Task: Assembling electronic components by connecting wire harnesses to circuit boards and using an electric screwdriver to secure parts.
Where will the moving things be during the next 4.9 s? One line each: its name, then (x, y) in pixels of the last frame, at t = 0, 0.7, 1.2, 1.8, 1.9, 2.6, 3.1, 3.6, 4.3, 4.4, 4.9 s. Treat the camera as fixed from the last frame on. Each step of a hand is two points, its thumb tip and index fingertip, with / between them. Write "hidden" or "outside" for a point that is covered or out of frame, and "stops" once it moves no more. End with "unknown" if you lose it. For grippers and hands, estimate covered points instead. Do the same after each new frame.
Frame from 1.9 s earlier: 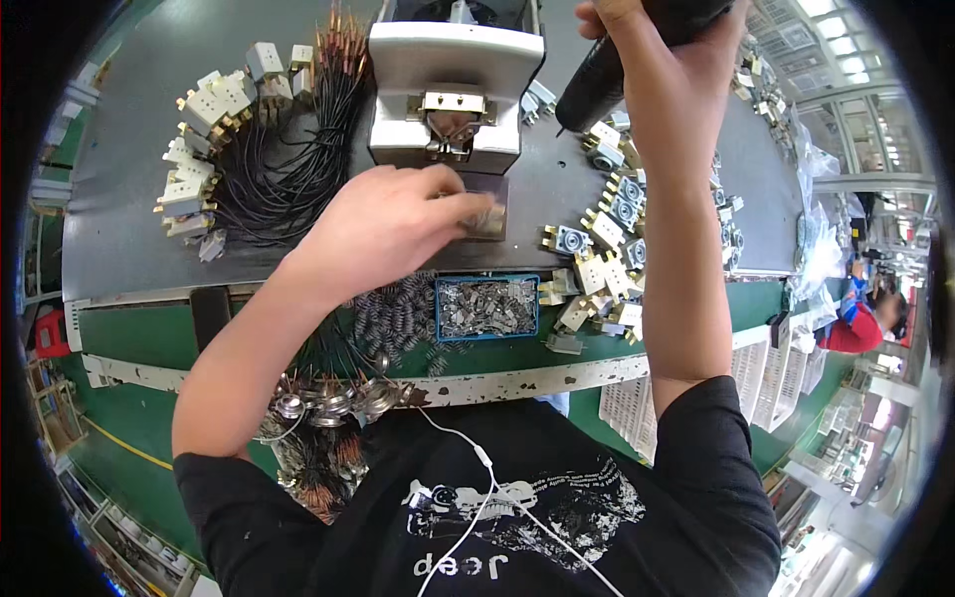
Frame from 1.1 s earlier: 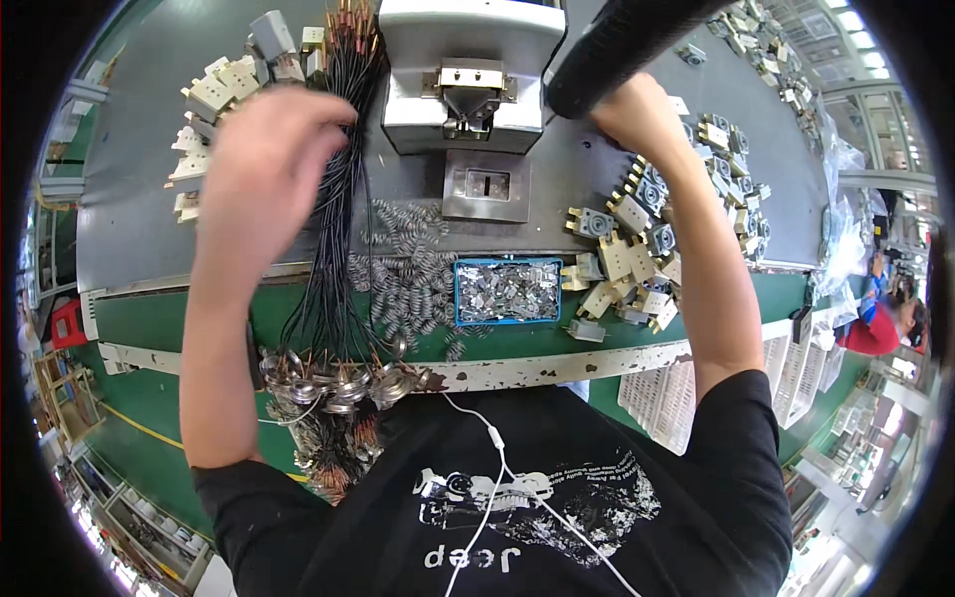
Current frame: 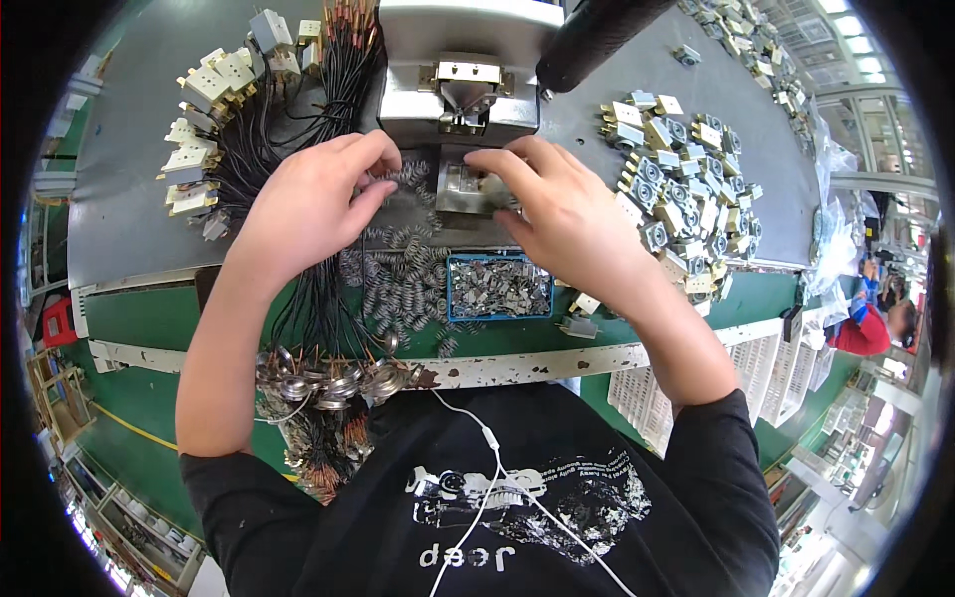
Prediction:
grey switch housing with brass tabs: (495, 188) (476, 178) (485, 176) stops
round metal sensor capsule with black lead: hidden hidden (389, 376) (389, 380) (384, 381) (393, 380) (484, 368) (491, 353) (503, 267) (505, 251) (548, 209)
small coil spring: (379, 178) (352, 166) (330, 157) hidden hidden hidden hidden hidden hidden hidden hidden
bundle of black leads with metal capsules: (319, 331) (319, 331) (319, 331) (329, 366) (327, 367) (340, 376) (331, 362) (331, 338) stops
left hand: (386, 190)/(378, 172) (402, 213)/(403, 199) (344, 154)/(348, 130) (328, 310)/(342, 305) (325, 312)/(337, 306) (336, 329)/(352, 319) (326, 320)/(348, 293) (475, 182)/(477, 168) (475, 197)/(472, 179) (461, 234)/(470, 212) (406, 216)/(415, 192)
right hand: (508, 207)/(482, 164) (496, 202)/(489, 178) (414, 300)/(400, 272) (380, 302)/(392, 294) (379, 304)/(391, 293) (391, 288)/(391, 273) (433, 297)/(399, 263) (449, 314)/(413, 292) (494, 318)/(469, 265) (525, 281)/(508, 230) (536, 228)/(530, 170)

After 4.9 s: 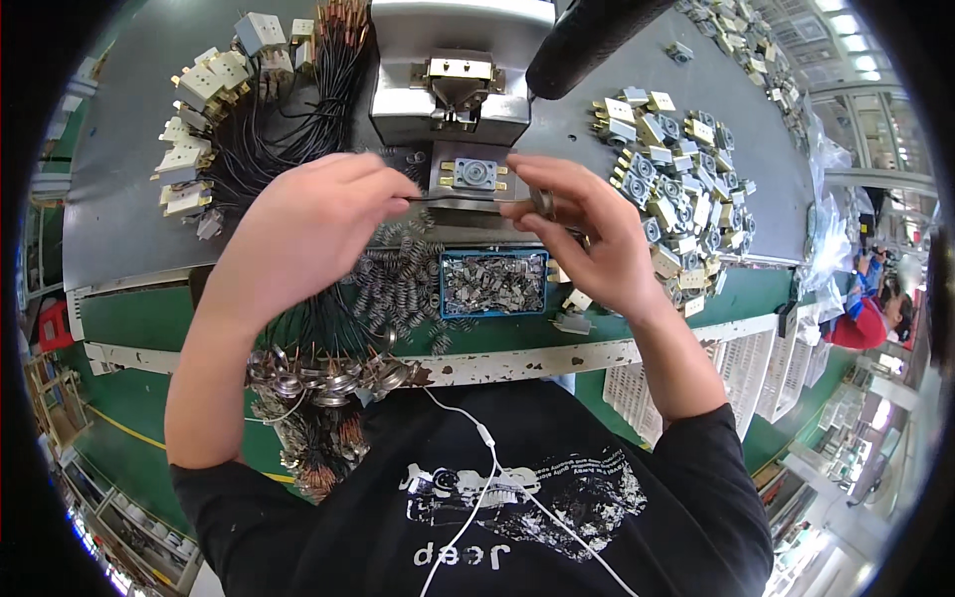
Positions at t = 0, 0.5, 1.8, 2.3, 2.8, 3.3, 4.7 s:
black electric screwdriver: (591, 36) (591, 36) (591, 36) (591, 36) (591, 36) (591, 36) outside
round metal sensor capsule with black lead: (537, 203) (530, 207) (476, 156) (453, 211) (451, 231) (467, 196) (462, 170)
left hand: (396, 214)/(405, 190) (404, 217)/(426, 192) (434, 217)/(424, 196) (414, 236)/(401, 220) (437, 249)/(406, 223) (432, 235)/(463, 179) (451, 185)/(475, 159)
right hand: (526, 223)/(519, 165) (511, 230)/(493, 200) (524, 144)/(478, 131) (475, 236)/(450, 181) (468, 251)/(438, 207) (511, 208)/(504, 131) outside

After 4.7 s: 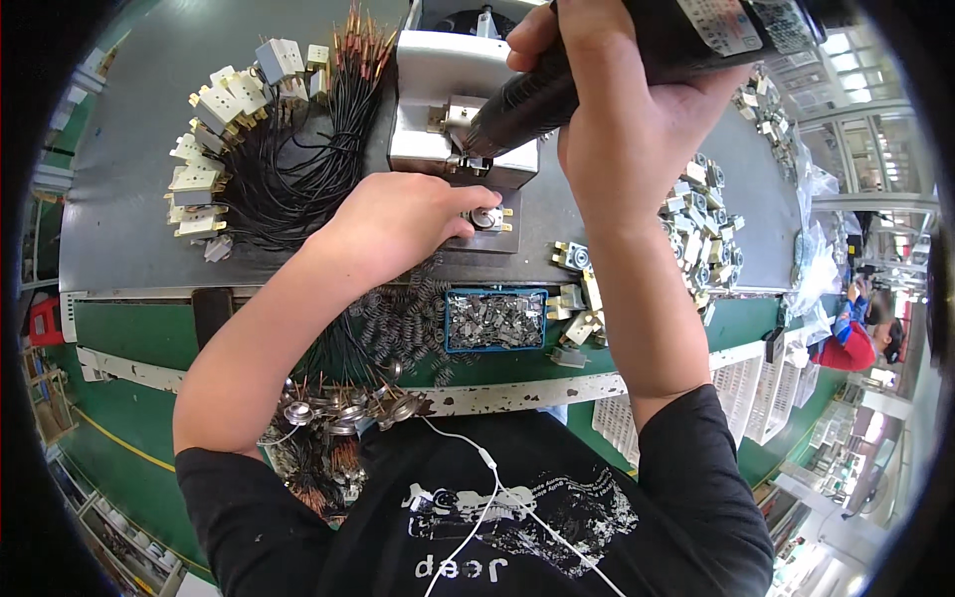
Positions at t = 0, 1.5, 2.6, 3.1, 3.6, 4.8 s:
black electric screwdriver: (634, 51) (654, 108) (653, 132) (700, 136) (639, 51) (641, 106)
round metal sensor capsule with black lead: (483, 218) (498, 218) (495, 218) (499, 218) (506, 217) hidden
left hand: (462, 224)/(486, 199) (466, 228)/(480, 198) (464, 230)/(477, 202) (473, 253)/(490, 231) (476, 330)/(484, 321) (457, 227)/(452, 217)
right hand: outside (577, 121)/(595, 111) (517, 158)/(541, 156) (660, 70)/(639, 41) outside (516, 96)/(571, 28)

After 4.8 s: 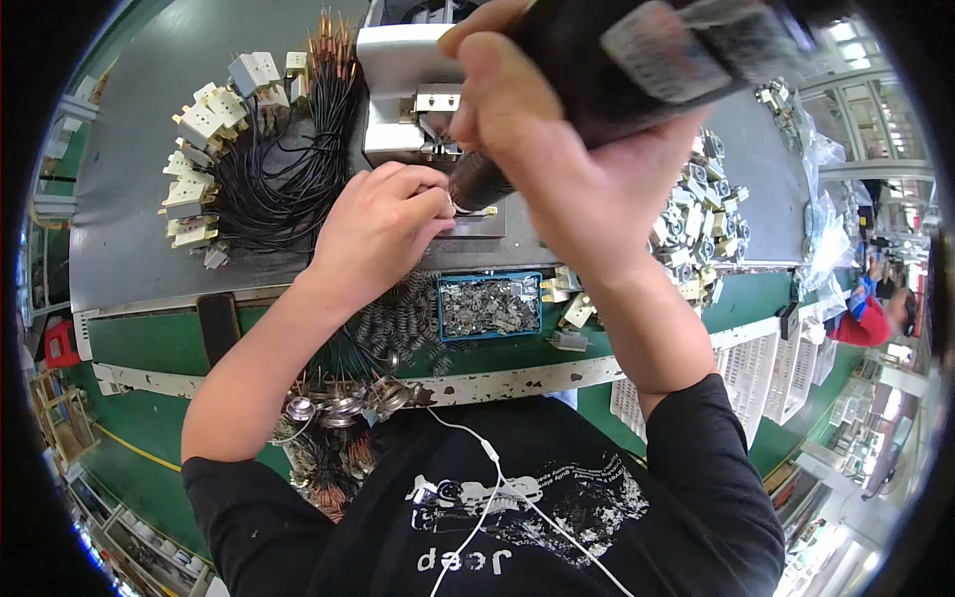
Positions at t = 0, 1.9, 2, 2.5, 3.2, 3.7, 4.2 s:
black electric screwdriver: (604, 72) (652, 71) (585, 46) stops
grey switch housing with brass tabs: (472, 209) (485, 212) (467, 228) (213, 107) hidden hidden hidden
round metal sensor capsule with black lead: hidden (479, 211) (463, 229) hidden hidden hidden hidden
grey switch housing with brass tabs: hidden hidden hidden (609, 215) (510, 226) (464, 199) hidden
small coil spring: hidden hidden hidden (373, 216) (377, 215) (383, 213) (397, 208)
left hand: (443, 218)/(436, 209) (452, 230)/(472, 199) (443, 247)/(463, 217) (186, 114)/(189, 78) (363, 229)/(355, 216) (381, 226)/(371, 206) (386, 227)/(392, 197)
right hand: (455, 78)/outside (617, 22)/outside (677, 75)/(757, 43) (602, 232)/(597, 192) (522, 235)/(488, 199) (479, 219)/(473, 185) (419, 224)/(397, 200)

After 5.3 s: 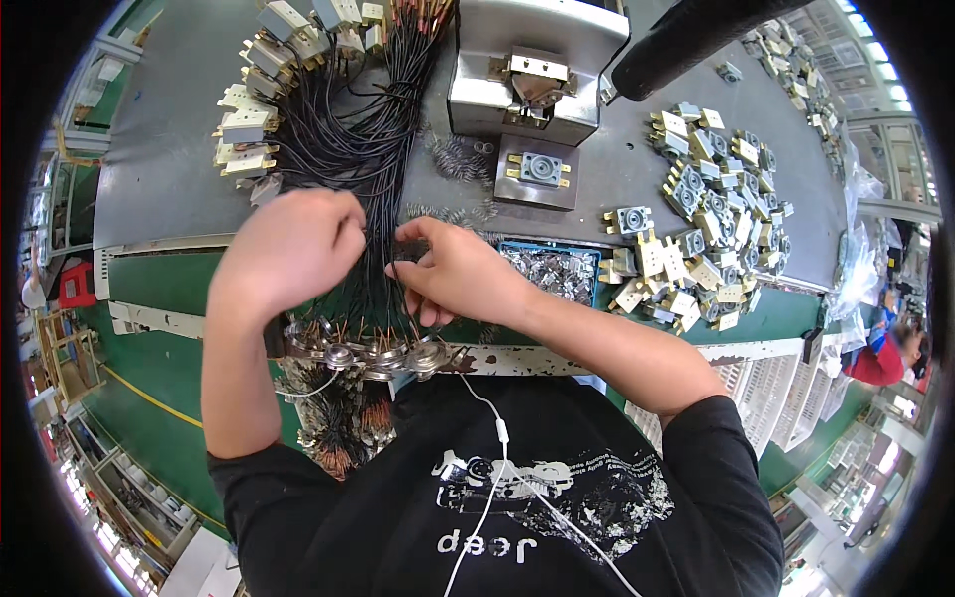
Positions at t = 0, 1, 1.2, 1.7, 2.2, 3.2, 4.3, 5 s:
round metal sensor capsule with black lead: (427, 355) (414, 340) (420, 350) (441, 342) (415, 323) (418, 314) (536, 349) (583, 286)
bundle of black leads with metal capsules: (361, 301) (353, 301) (358, 306) (394, 317) (381, 307) (383, 324) (386, 308) (386, 308)
left hand: (358, 218)/(344, 221) (330, 246)/(311, 235) (331, 244)/(320, 231) (381, 293)/(388, 283) (347, 283)/(349, 284) (368, 292)/(372, 288) (539, 177)/(532, 165) (532, 179)/(528, 164)
right hand: (388, 273)/(400, 248) (392, 202)/(402, 208) (418, 189)/(425, 196) (438, 198)/(427, 183) (457, 209)/(441, 207) (477, 245)/(464, 235) (504, 324)/(471, 292) (511, 319)/(480, 285)

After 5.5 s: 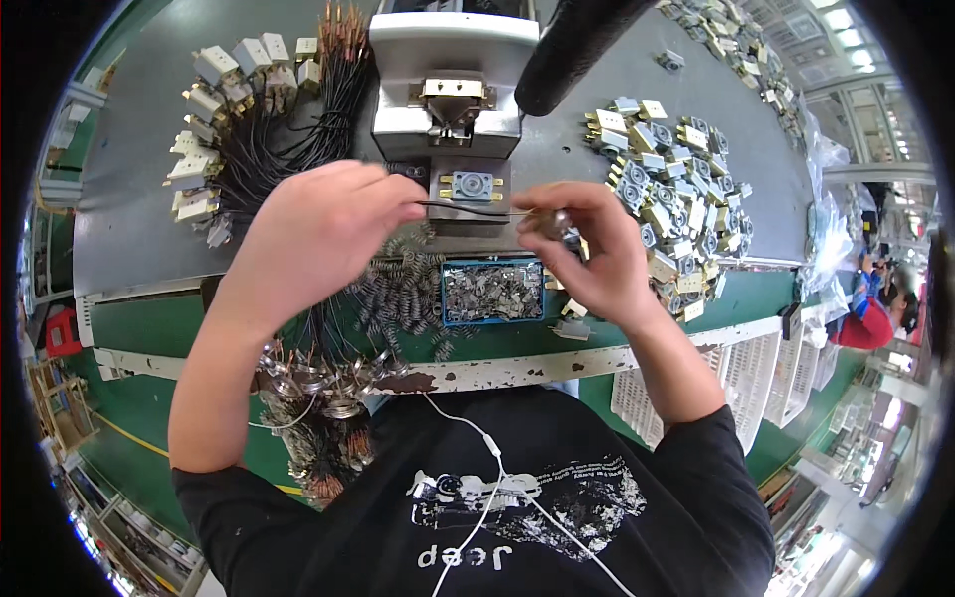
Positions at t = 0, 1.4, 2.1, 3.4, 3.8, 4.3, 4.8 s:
black electric screwdriver: (576, 42) (576, 42) (576, 42) outside outside (520, 12) (624, 73)
round metal sensor capsule with black lead: (555, 227) (496, 225) (478, 292) (475, 191) stops
left hand: (406, 219)/(416, 198) (436, 246)/(424, 230) (454, 314)/(473, 276) (457, 200)/(472, 175) stops
right hand: (524, 242)/(531, 198) (492, 256)/(472, 218) (534, 209)/(528, 158) outside outside outside (512, 39)/(531, 26)

